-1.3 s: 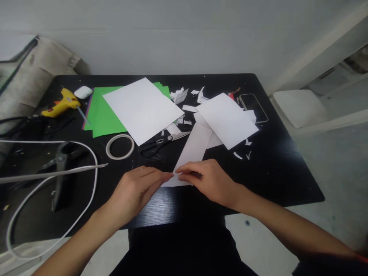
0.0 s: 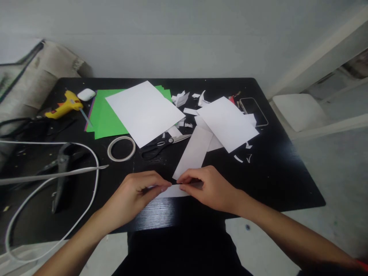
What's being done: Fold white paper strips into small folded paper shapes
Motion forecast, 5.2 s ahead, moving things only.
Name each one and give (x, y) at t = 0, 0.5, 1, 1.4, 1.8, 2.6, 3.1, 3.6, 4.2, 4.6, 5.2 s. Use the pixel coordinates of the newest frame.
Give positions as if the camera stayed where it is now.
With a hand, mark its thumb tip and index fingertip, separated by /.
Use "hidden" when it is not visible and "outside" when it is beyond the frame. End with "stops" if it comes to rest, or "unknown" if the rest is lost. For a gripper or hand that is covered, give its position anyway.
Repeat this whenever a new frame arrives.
narrow folded white paper strip: (177, 192) (177, 192) (176, 194) (178, 196) (179, 198) (183, 170) (177, 170) (178, 171) (179, 173) (178, 174) (172, 178)
wide white paper strip: (194, 153) (194, 153) (194, 153) (194, 153) (194, 153) (194, 153) (194, 153) (194, 153) (194, 160) (195, 161) (198, 171)
left hand: (166, 187)/(173, 189) (167, 186)/(171, 186) (166, 185)/(166, 178) (162, 177)/(160, 176) (164, 177)/(160, 171) (153, 177)/(159, 177) (144, 175)/(152, 175) (172, 191)/(181, 176) (161, 181)/(173, 172) (159, 183)/(172, 174) (162, 188)/(171, 174)
right hand: (180, 187)/(174, 184) (177, 187)/(174, 189) (174, 188)/(170, 190) (172, 186)/(169, 189) (169, 183)/(167, 189) (179, 176)/(170, 173) (185, 177)/(178, 176) (189, 176)/(180, 178) (188, 181)/(182, 181) (188, 180)/(181, 181) (179, 176)/(164, 172)

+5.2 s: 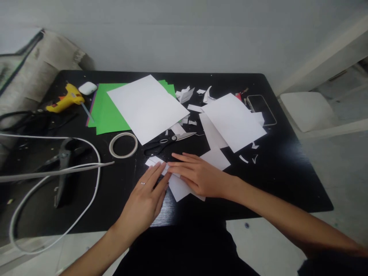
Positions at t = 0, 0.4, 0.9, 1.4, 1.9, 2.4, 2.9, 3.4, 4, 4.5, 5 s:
wide white paper strip: (201, 171) (201, 172) (201, 172) (201, 172) (201, 172) (201, 172) (193, 166) (192, 165) (192, 165) (191, 164) (190, 163)
left hand: (164, 187)/(174, 172) (163, 191)/(173, 174) (162, 192)/(171, 177) (162, 192)/(171, 179) (162, 193)/(171, 179) (161, 193)/(172, 178) (162, 192)/(170, 178) (162, 195)/(175, 180) (160, 197)/(176, 182) (160, 200)/(180, 183) (161, 200)/(180, 183)
right hand: (182, 175)/(166, 170) (182, 178)/(167, 170) (183, 178)/(167, 169) (180, 178)/(168, 168) (179, 180)/(168, 169) (180, 181)/(169, 170) (198, 189)/(189, 186) (202, 188)/(191, 183) (204, 189)/(194, 185) (204, 187)/(195, 183) (195, 183)/(191, 182)

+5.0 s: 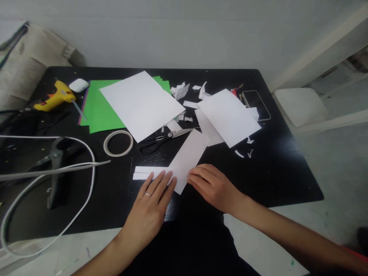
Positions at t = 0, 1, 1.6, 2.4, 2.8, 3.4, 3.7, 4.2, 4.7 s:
left hand: (159, 197)/(177, 180) (162, 195)/(176, 182) (162, 196)/(176, 182) (160, 195)/(172, 180) (161, 195)/(169, 178) (149, 195)/(154, 178) (148, 196)/(151, 177) (146, 192)/(151, 175) (145, 191)/(142, 171)
right hand: (192, 179)/(188, 179) (188, 180)/(182, 178) (183, 186)/(176, 183) (188, 192)/(175, 186) (186, 192)/(174, 186) (180, 190)/(169, 182) (169, 190)/(158, 182) (169, 188)/(159, 182) unknown

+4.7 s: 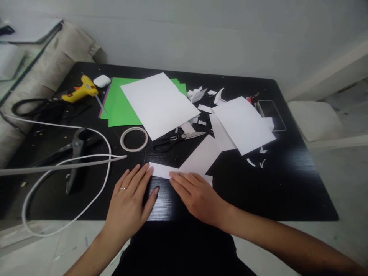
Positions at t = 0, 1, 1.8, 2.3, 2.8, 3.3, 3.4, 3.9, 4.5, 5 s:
left hand: (155, 188)/(155, 168) (169, 190)/(175, 173) (196, 199)/(191, 175) (185, 198)/(182, 175) (158, 187)/(155, 165) (157, 188)/(155, 166) (158, 188)/(154, 166) (158, 188)/(154, 166) (186, 194)/(189, 176) (152, 182)/(154, 164)

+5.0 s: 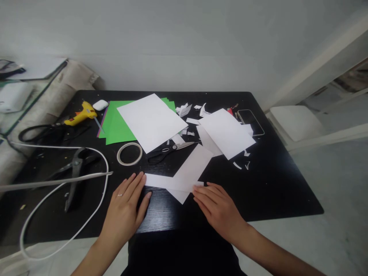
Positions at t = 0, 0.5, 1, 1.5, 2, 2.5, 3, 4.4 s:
narrow folded white paper strip: (172, 184) (171, 184) (183, 199) (182, 204) (183, 210) (184, 208) (182, 206) (198, 186)
left hand: (147, 194)/(149, 175) (152, 191)/(153, 176) (176, 199)/(177, 204) (178, 205)/(178, 210) (172, 209)/(171, 214) (168, 207)/(167, 213) (179, 209)/(180, 209) (179, 151)/(178, 159)
right hand: (197, 197)/(190, 194) (200, 191)/(188, 188) (191, 199)/(187, 195) (187, 206)/(189, 209) (196, 208)/(196, 213) (211, 206)/(214, 211) (185, 212)/(185, 207) (183, 158)/(182, 162)

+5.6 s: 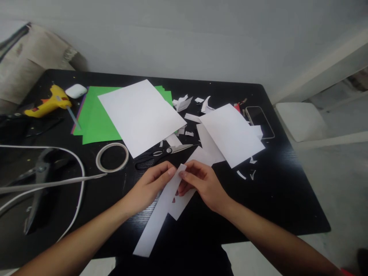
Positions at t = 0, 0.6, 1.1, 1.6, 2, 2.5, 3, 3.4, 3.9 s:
narrow folded white paper strip: (161, 211) (157, 212) (157, 214) (154, 210) (153, 211) (149, 214) (158, 214) (154, 220) (148, 222)
left hand: (177, 168)/(177, 180) (177, 168)/(179, 181) (182, 175)/(178, 182) (181, 174)/(179, 188) (184, 179)/(181, 188) (183, 178)/(177, 186) (182, 175)/(178, 185) (180, 175)/(175, 185) (178, 174)/(175, 184)
right hand: (179, 172)/(181, 173) (181, 171)/(183, 172) (180, 173)/(183, 174) (177, 181)/(180, 179) (180, 176)/(179, 178) (185, 170)/(181, 168) (180, 174)/(182, 172) (180, 175)/(180, 172) (178, 181)/(179, 173)

